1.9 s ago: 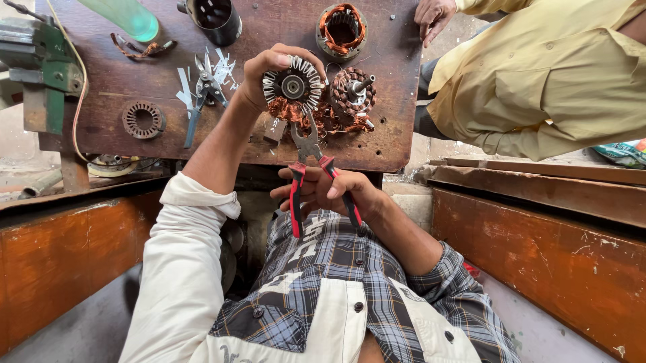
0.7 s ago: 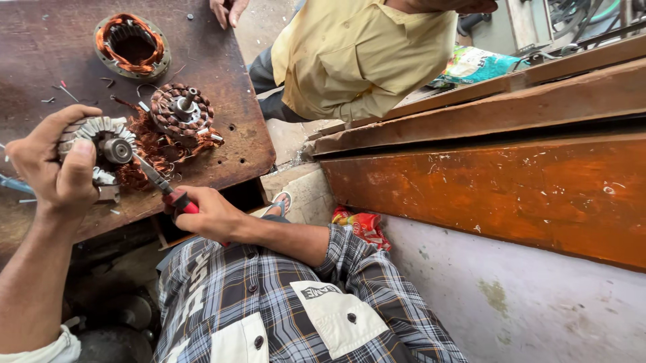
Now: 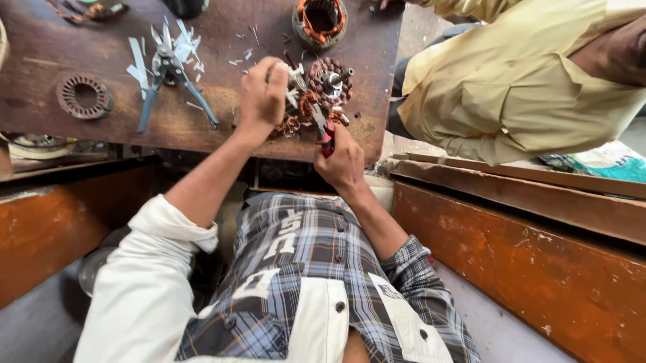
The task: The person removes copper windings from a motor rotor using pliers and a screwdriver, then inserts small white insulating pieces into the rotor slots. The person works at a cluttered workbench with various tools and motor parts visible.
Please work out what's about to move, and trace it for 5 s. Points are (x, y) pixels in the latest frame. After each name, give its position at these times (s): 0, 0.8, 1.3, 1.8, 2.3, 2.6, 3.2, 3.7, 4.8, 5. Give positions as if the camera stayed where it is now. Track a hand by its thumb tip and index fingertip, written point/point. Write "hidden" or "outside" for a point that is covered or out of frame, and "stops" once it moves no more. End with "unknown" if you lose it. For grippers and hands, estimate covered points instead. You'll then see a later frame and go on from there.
motor rotor with white slot insulation: (288, 85) (300, 79) (266, 48) (280, 60) (277, 69) (272, 69) (284, 76) (291, 59) (308, 56) (295, 60)
red and black pliers: (324, 132) (331, 147) (302, 153) (299, 139) (319, 119) (319, 119) (325, 108) (322, 122) (330, 122) (324, 119)
left hand: (279, 66)/(284, 70) (294, 56)/(302, 72) (251, 26)/(273, 41) (269, 30)/(308, 45) (266, 44)/(285, 50) (260, 47)/(264, 65) (284, 57)/(275, 64) (280, 31)/(278, 41) (310, 48)/(305, 42) (278, 41)/(296, 49)
right hand: (327, 143)/(330, 123) (328, 165)/(319, 158) (318, 180)/(285, 149) (321, 165)/(268, 146) (317, 132)/(322, 127) (315, 140)/(318, 128) (317, 142)/(308, 125) (319, 162)/(318, 126) (318, 155)/(306, 138) (327, 164)/(298, 142)

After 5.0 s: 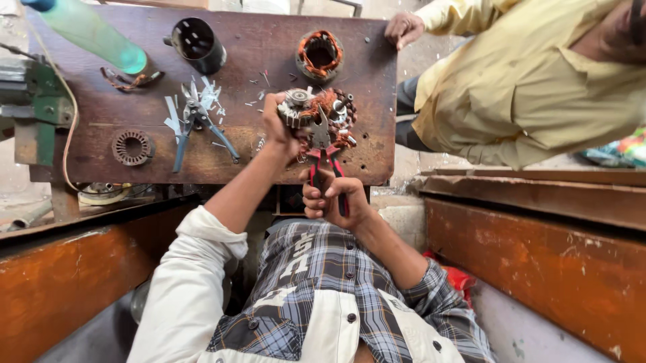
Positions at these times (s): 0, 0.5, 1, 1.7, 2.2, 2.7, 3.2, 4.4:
motor rotor with white slot insulation: (297, 107) (256, 123) (247, 135) (260, 143) (272, 151) (257, 118) (252, 90) (252, 90)
red and black pliers: (323, 153) (328, 147) (358, 137) (391, 153) stops
tangled bundle of copper wire: (306, 141) (306, 141) (306, 141) (306, 141) (306, 141) (306, 141) (335, 136) (338, 138)
left hand: (280, 94)/(297, 97) (234, 110)/(252, 107) (226, 124)/(245, 117) (241, 126)/(268, 125) (257, 132)/(278, 137) (259, 105)/(261, 102) (325, 119)/(322, 93) (334, 118)/(326, 126)
right hand: (334, 193)/(306, 177) (327, 176)/(325, 149) (375, 151)/(373, 125) (358, 156)/(372, 138) (324, 144)/(311, 140) (347, 150)/(369, 133) (337, 162)/(377, 145) (320, 153)/(330, 137)

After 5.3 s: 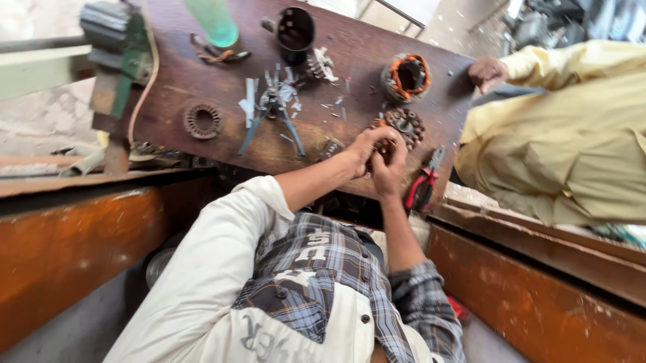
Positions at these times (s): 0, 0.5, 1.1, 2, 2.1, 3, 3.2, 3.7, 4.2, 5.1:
motor rotor with white slot insulation: (320, 66) (320, 66) (320, 66) (320, 66) (320, 66) (350, 68) (359, 127) (365, 166) stops
tangled bundle of copper wire: (385, 146) (384, 162) (351, 160) (239, 92) (237, 111) stops
left hand: (392, 129)/(397, 132) (406, 150)/(410, 135) (353, 115)/(370, 126) (226, 121)/(198, 83) (243, 120)/(219, 78) (354, 72)/(336, 66) (354, 132)/(346, 123) (357, 177)/(356, 159) stops
right hand: (375, 153)/(389, 128) (382, 151)/(392, 135) (354, 133)/(364, 119) (384, 191)/(390, 153) (402, 157)/(408, 143) (378, 199)/(386, 186) (398, 208)/(402, 202) (362, 169)/(369, 164) (369, 173)/(374, 163) (377, 165)/(380, 163)

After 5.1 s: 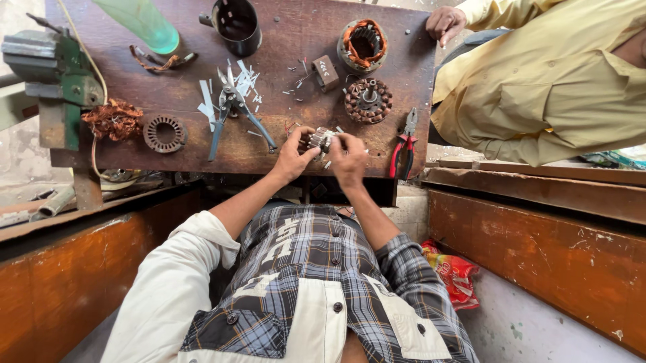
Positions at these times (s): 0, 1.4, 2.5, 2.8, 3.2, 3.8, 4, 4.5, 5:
motor rotor with white slot insulation: (320, 142) (318, 142) (318, 145) (320, 143) (318, 144) (317, 148) (316, 155) (335, 170) (338, 177)
left hand: (317, 150)/(313, 131) (315, 152)/(317, 130) (317, 146)/(316, 134) (318, 145)/(317, 132) (313, 151)/(314, 134) (310, 150)/(308, 142) (304, 149)/(299, 136) (346, 204)/(327, 136) (344, 209)/(332, 146)
right hand: (335, 136)/(338, 133) (338, 138)/(335, 132) (330, 141)/(330, 133) (330, 144)/(332, 139) (324, 146)/(327, 141) (320, 155)/(330, 146) (325, 154)/(327, 146) (352, 171)/(338, 143) (346, 180)/(345, 148)

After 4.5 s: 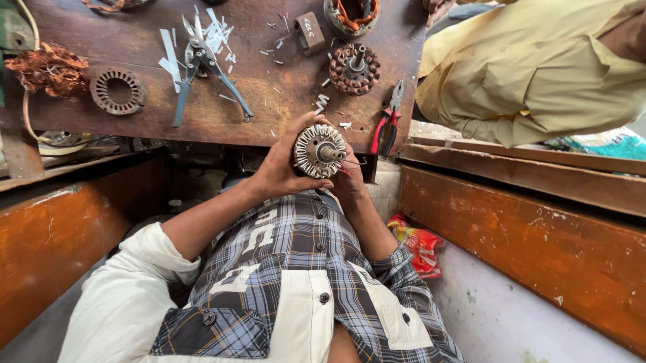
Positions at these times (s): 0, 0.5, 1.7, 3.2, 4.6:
motor rotor with white slot insulation: (320, 151) (323, 159) (282, 142) (283, 132) (287, 132)
left hand: (329, 187)/(312, 113) (326, 192)/(318, 125) (270, 121)/(284, 119) (267, 113)/(282, 108) (274, 112)/(290, 117)
right hand: (336, 152)/(321, 120) (329, 161)/(328, 126) (294, 138)/(299, 124) (313, 114)/(316, 107) (304, 122)/(307, 105)

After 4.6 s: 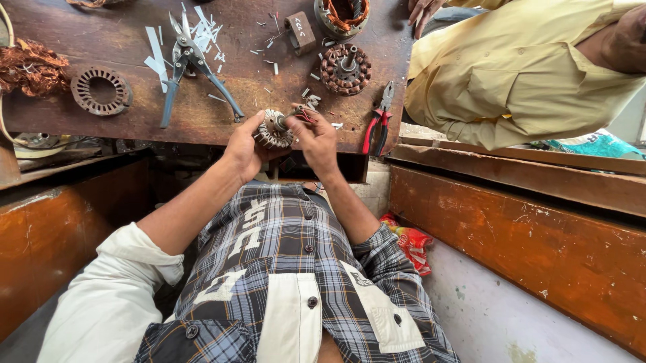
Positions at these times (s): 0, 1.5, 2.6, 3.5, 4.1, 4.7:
motor rotor with white slot insulation: (274, 130) (241, 73) (220, 102) (202, 152) (230, 136) (61, 182)
left hand: (260, 110)/(276, 115) (246, 65)/(244, 56) (229, 88)/(226, 79) (173, 139)/(200, 127) (218, 118)/(234, 107) (109, 112)/(123, 90)
right hand: (291, 120)/(294, 103) (379, 161)/(363, 179) (260, 142)/(255, 151) (213, 80)/(206, 56) (244, 116)/(236, 116) (565, 164)/(561, 161)

